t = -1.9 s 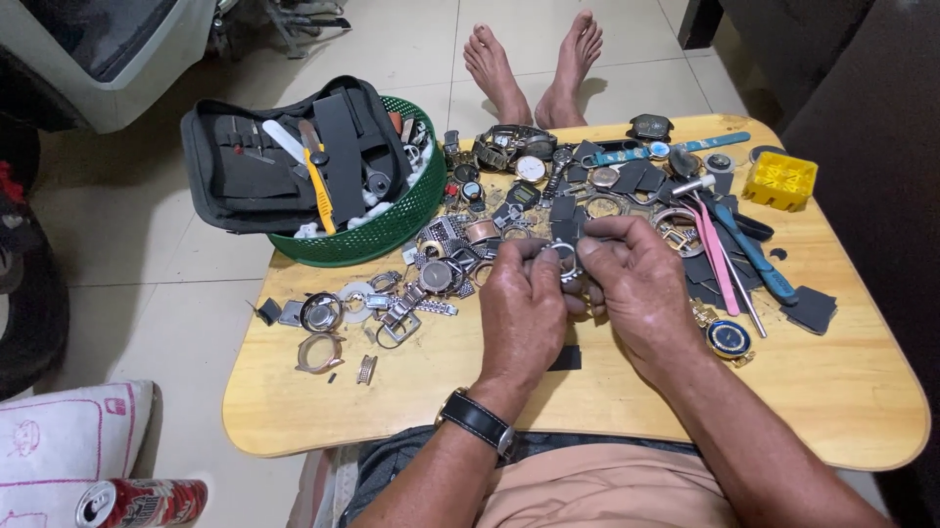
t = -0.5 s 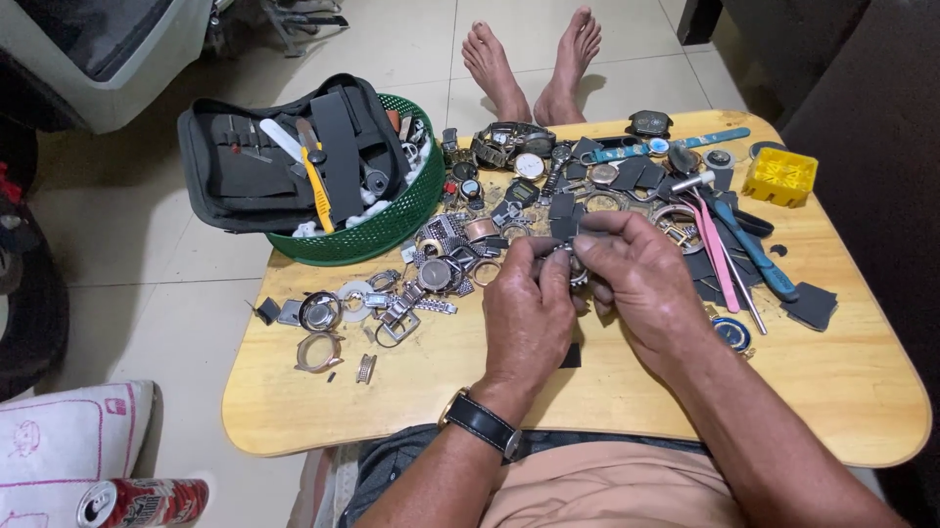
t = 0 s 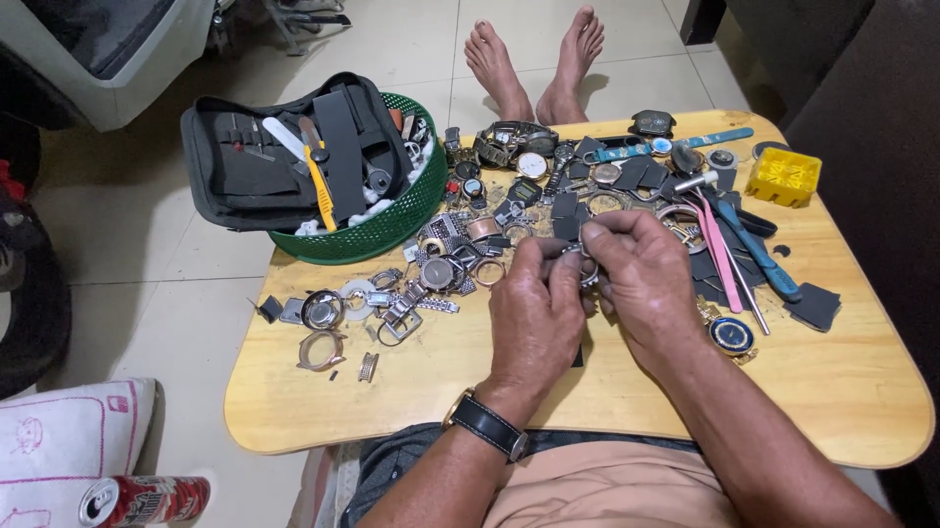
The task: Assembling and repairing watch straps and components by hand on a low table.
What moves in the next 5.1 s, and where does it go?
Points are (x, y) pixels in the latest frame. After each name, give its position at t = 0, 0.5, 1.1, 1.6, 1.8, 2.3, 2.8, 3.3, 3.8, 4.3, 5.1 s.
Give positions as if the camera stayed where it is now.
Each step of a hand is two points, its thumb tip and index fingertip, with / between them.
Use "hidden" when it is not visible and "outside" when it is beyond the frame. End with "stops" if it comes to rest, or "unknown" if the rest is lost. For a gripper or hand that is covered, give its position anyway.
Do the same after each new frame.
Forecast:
right hand: (594, 229)/(596, 219) (587, 234)/(592, 222) (597, 226)/(600, 218) (584, 238)/(575, 232) (592, 228)/(584, 219) (586, 235)/(576, 230) (590, 229)/(587, 225) (587, 233)/(585, 225) (584, 238)/(584, 235) (596, 229)/(598, 223) (586, 235)/(588, 223)

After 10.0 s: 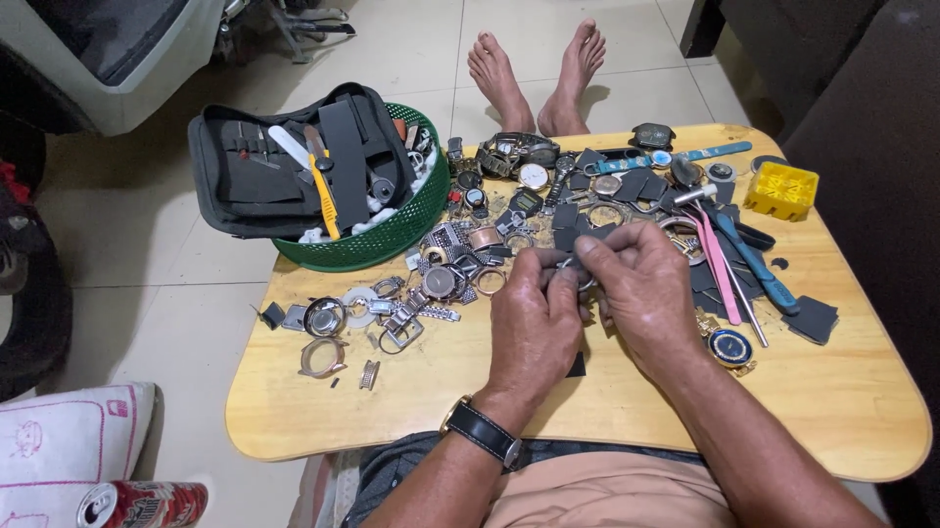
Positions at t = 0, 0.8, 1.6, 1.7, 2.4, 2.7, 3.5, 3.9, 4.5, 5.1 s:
right hand: (589, 245)/(603, 240) (578, 254)/(586, 245) (592, 242)/(595, 233) (577, 251)/(584, 239) (589, 242)/(594, 234) (591, 243)/(595, 231) (580, 248)/(590, 236) (577, 256)/(586, 244) (585, 247)/(591, 240) (587, 250)/(590, 236)

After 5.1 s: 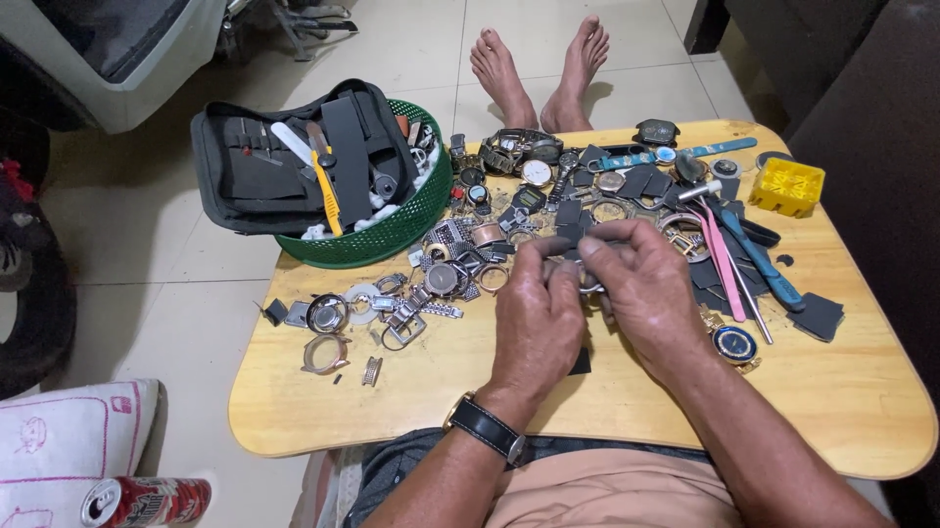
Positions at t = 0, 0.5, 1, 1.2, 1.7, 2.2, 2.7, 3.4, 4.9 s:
small dark sandpaper piece: (576, 252) (594, 240) hidden hidden hidden hidden hidden hidden (597, 238)
left hand: (559, 266)/(566, 241) (564, 267)/(579, 264) (570, 266)/(580, 266) (569, 267)/(582, 266) (564, 267)/(583, 263) (574, 266)/(586, 266) (558, 261)/(573, 260) (563, 263)/(580, 262) (561, 264)/(574, 254)
right hand: (589, 246)/(593, 232) (591, 245)/(598, 232) (595, 243)/(599, 234) (599, 242)/(603, 229) (593, 247)/(597, 233) (607, 238)/(609, 227) (591, 245)/(593, 242) (597, 243)/(600, 233) (591, 258)/(600, 229)

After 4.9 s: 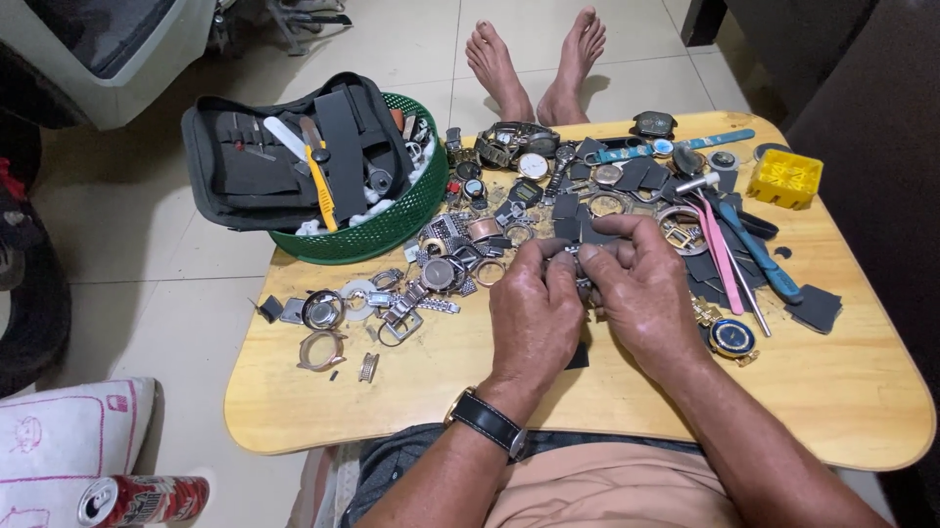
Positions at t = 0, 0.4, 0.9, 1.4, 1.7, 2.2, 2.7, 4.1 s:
right hand: (589, 254)/(597, 226) (590, 242)/(598, 225) (591, 245)/(596, 222) (599, 244)/(601, 221) (601, 239)/(602, 218) (593, 246)/(599, 217) (602, 234)/(601, 220) (596, 242)/(602, 218)

